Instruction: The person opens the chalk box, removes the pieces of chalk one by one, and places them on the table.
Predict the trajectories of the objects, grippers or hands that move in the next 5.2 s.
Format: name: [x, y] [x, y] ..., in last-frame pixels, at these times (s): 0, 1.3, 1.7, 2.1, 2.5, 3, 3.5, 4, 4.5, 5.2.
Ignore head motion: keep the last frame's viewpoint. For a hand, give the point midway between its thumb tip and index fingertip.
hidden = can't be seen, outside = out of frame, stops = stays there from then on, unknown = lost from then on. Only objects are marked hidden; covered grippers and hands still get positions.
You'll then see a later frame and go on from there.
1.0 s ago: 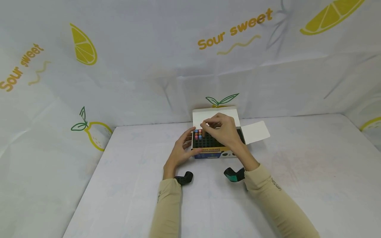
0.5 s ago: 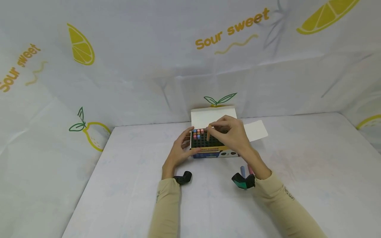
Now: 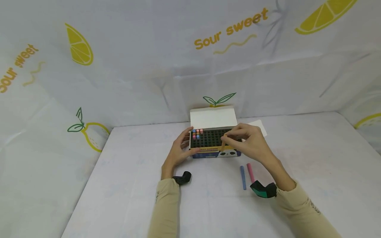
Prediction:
brown chalk stick: [223, 144] [262, 173] [261, 173] [261, 174] [260, 175] [259, 170] stops
right hand: [229, 140] [261, 165] [262, 166] [261, 167] [260, 167] [260, 166] [249, 162] [227, 133] [207, 126] [205, 132]

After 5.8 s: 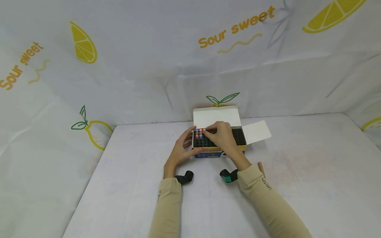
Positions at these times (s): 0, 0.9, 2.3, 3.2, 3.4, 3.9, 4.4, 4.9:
light pink chalk stick: [204, 130] [204, 128] [216, 138] [247, 157] [258, 162] [272, 172] stops
right hand: [208, 131] [206, 127] [221, 133] [250, 153] [261, 158] [274, 165] stops

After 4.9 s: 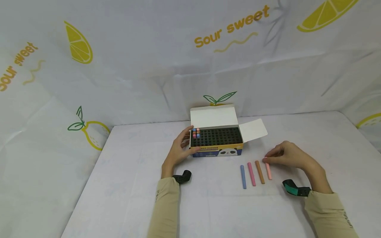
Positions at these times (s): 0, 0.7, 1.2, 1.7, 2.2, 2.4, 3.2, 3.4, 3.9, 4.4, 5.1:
right hand: [269, 162] [268, 159] [249, 138] [210, 131] [199, 135] [200, 136] [201, 137] [201, 138] [202, 136] [201, 134] [200, 129]

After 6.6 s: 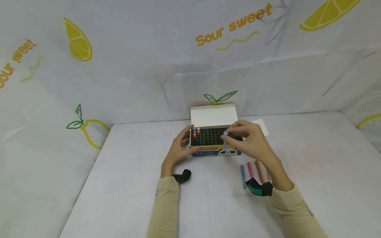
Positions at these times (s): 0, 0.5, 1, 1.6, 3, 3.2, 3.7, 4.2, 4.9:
blue chalk stick: [225, 141] [242, 148] [268, 158] [281, 168] [279, 167] stops
right hand: [228, 139] [248, 147] [274, 156] [286, 163] [278, 159] [279, 160] [281, 154] [289, 133] [234, 121]

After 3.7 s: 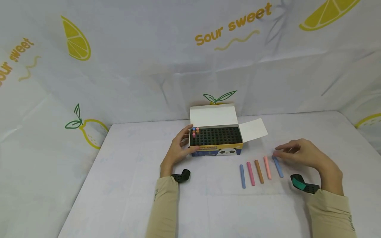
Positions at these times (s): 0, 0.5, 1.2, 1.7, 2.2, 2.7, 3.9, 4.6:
right hand: [281, 154] [289, 133] [233, 121] [202, 128] [201, 133] [202, 133] [199, 128] [200, 123]

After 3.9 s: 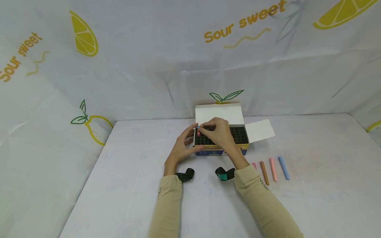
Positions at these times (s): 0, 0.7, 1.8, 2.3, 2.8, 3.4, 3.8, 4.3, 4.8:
brown chalk stick: [202, 130] [203, 128] [261, 136] [291, 151] [298, 168] [296, 170] [296, 170] [296, 170] [294, 167]
right hand: [204, 128] [206, 122] [267, 133] [296, 148] [302, 164] [297, 159] [295, 160] [294, 160] [298, 148]

